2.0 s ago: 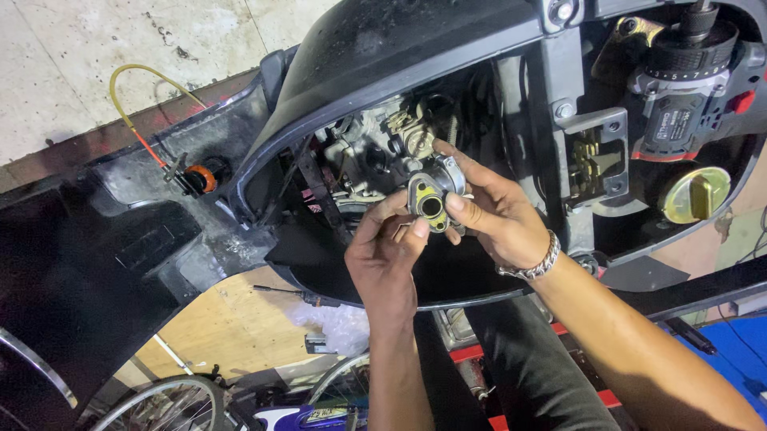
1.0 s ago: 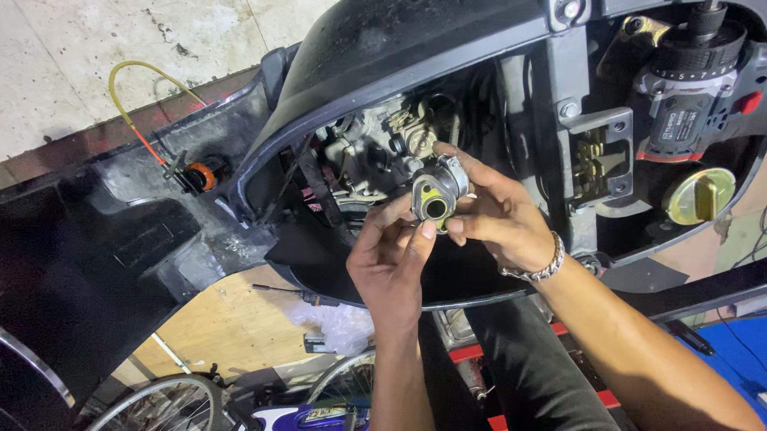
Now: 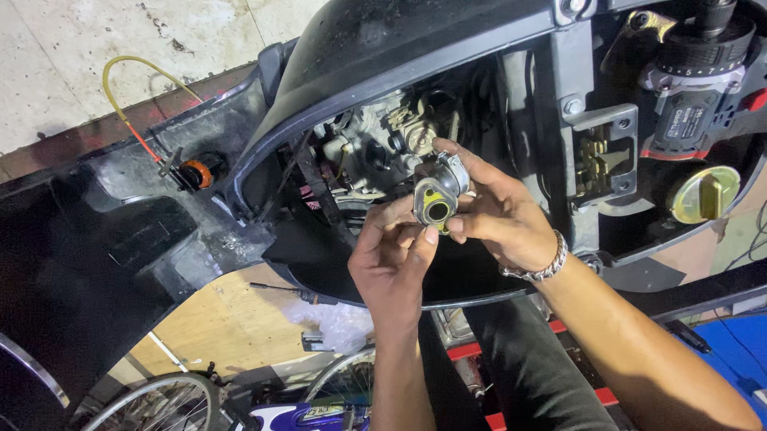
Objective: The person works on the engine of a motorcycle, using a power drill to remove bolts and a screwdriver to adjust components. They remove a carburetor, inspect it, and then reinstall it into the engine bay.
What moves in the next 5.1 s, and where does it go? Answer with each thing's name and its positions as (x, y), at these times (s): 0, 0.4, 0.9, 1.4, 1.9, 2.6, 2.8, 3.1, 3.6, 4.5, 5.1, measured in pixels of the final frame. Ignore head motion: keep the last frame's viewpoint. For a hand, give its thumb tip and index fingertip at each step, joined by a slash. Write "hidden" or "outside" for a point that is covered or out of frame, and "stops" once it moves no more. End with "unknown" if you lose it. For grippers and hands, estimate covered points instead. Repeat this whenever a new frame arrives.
metal intake manifold with oval flange: (440, 194) (442, 191) (440, 191) (448, 195) (450, 199) (420, 191) (401, 171) (396, 164) (391, 162) (390, 155) (401, 161)
left hand: (433, 230)/(417, 200) (437, 227)/(417, 198) (431, 222)/(415, 195) (425, 210)/(423, 194) (448, 218)/(435, 204) (429, 224)/(410, 166) (411, 196)/(394, 155) (398, 186)/(388, 143) (398, 182)/(380, 148) (397, 171)/(384, 148) (397, 175)/(387, 157)
right hand: (454, 227)/(442, 146) (453, 227)/(445, 147) (471, 199)/(442, 144) (471, 178)/(452, 149) (471, 168)/(452, 163) (435, 211)/(419, 170) (415, 182)/(411, 147) (409, 173)/(414, 161) (405, 158)/(408, 161) (407, 146)/(406, 156) (436, 134)/(419, 141)

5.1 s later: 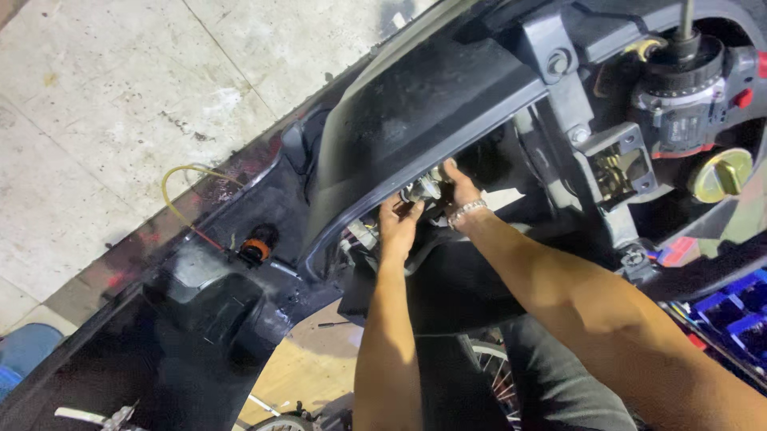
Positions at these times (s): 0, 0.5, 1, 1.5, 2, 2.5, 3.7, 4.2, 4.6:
metal intake manifold with oval flange: (421, 189) (422, 193) (408, 193) (416, 183) (422, 178) (430, 161) hidden hidden hidden
left hand: (420, 203)/(407, 189) (419, 223)/(402, 197) (414, 211)/(397, 196) (432, 207)/(397, 185) (433, 197)/(401, 177) (440, 188)/(414, 177) (432, 181)/(421, 172) (402, 208)/(393, 203) (407, 213)/(395, 210)
right hand: (446, 158)/(431, 166) (451, 153)/(437, 163) (471, 144)/(443, 153) (474, 144)/(444, 155) (471, 143)/(441, 154) (476, 143)/(442, 149) (459, 161)/(444, 164) (462, 155)/(444, 165) (462, 167)/(449, 174)

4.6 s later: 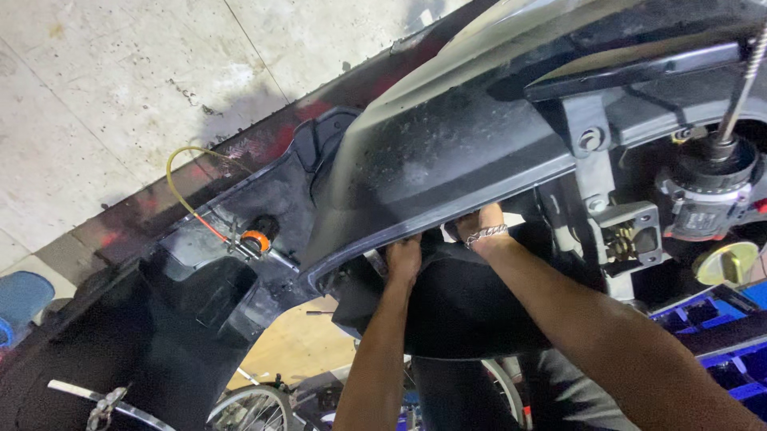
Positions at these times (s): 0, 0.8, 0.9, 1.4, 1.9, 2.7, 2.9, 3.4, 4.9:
black and orange oil can with red spout: (255, 241) (255, 241) (255, 241) (255, 241) (255, 241) (255, 241) (255, 241) (257, 241) outside
yellowish flexible tube: (177, 151) (177, 151) (177, 151) (177, 151) (177, 151) (177, 151) (177, 151) (177, 151) (238, 329)
left hand: (418, 226)/(406, 218) (416, 218)/(406, 212) (420, 220)/(411, 213) (422, 212)/(414, 207) (424, 208)/(416, 204) (423, 197)/(425, 190) (415, 222)/(403, 209) (273, 236)/(239, 247) (255, 428)/(255, 409)
right hand: (478, 188)/(464, 191) (479, 178)/(467, 179) (478, 176)/(463, 178) (426, 227)/(438, 211) (423, 219)/(437, 200) (439, 220)/(441, 188) (417, 266)/(408, 221) (326, 401)/(311, 380) outside

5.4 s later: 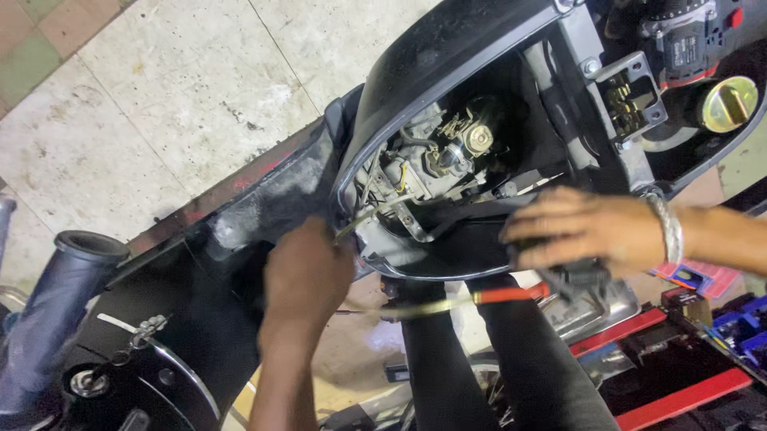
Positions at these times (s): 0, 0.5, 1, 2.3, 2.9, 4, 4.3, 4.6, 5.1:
black and orange oil can with red spout: (578, 278) (561, 206) (528, 217) (520, 219) (514, 221) (506, 213) stops
yellowish flexible tube: (350, 304) (409, 254) (393, 248) (401, 243) (402, 243) (373, 186) stops
left hand: (346, 240)/(329, 237) (410, 192)/(404, 198) (398, 162)/(398, 166) (413, 156)/(415, 158) (423, 173)/(424, 175) (412, 228)/(418, 222) stops
right hand: (565, 282)/(510, 267) (580, 235)/(501, 206) (559, 227)/(480, 218) (546, 231)/(472, 220) (541, 231)/(469, 222) (532, 222)/(462, 215) (534, 216)/(472, 212) (535, 218)/(461, 217) (532, 217)/(470, 213)

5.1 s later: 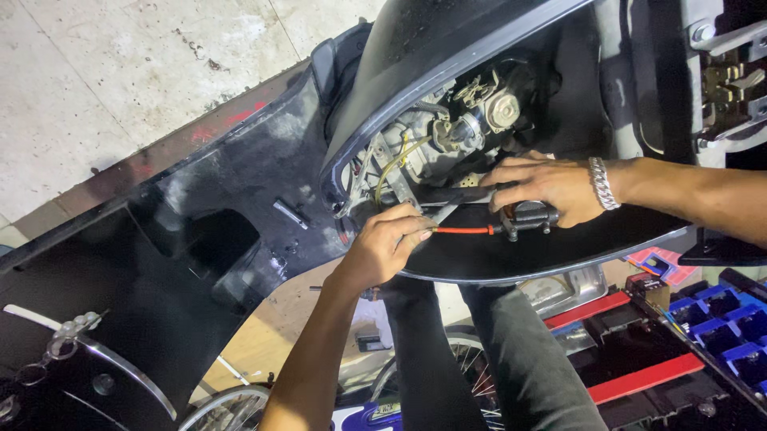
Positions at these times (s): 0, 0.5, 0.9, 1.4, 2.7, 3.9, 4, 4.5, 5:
black and orange oil can with red spout: (527, 217) (526, 217) (524, 218) (525, 215) (561, 228) (571, 244) stops
yellowish flexible tube: (380, 184) (379, 184) (378, 183) (379, 183) (395, 180) (417, 183) stops
left hand: (424, 235)/(431, 225) (422, 235)/(429, 227) (422, 235)/(429, 226) (422, 233)/(429, 225) (444, 243)/(447, 223) (449, 236)/(442, 223) stops
right hand: (556, 224)/(486, 215) (557, 222)/(479, 216) (554, 223)/(480, 216) (558, 222)/(469, 216) (567, 248)/(512, 201) (576, 265)/(531, 219) (571, 262)/(530, 218) stops

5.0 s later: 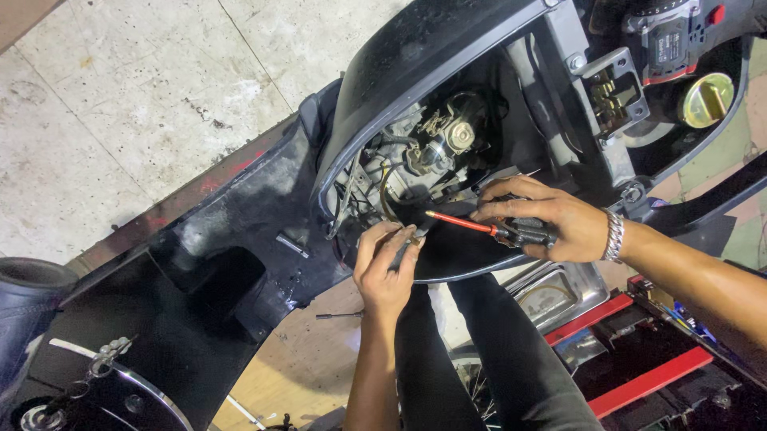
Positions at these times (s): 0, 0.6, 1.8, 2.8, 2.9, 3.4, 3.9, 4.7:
black and orange oil can with red spout: (524, 233) (268, 244) (285, 218) stops
yellowish flexible tube: (383, 198) (367, 201) (381, 204) (399, 231) (400, 232) (401, 229) (409, 223) outside
left hand: (419, 240)/(410, 227) (421, 249)/(415, 236) (414, 245)/(406, 241) (406, 241)/(401, 239) (404, 241)/(400, 239) (407, 235)/(403, 235) (401, 263)/(395, 258) outside
right hand: (524, 248)/(478, 216) (283, 264)/(252, 234) (405, 172)/(396, 179) (403, 201)/(416, 206) (403, 202)/(419, 208) (403, 203)/(417, 206) (409, 190)/(420, 185) (373, 388)/(379, 376)

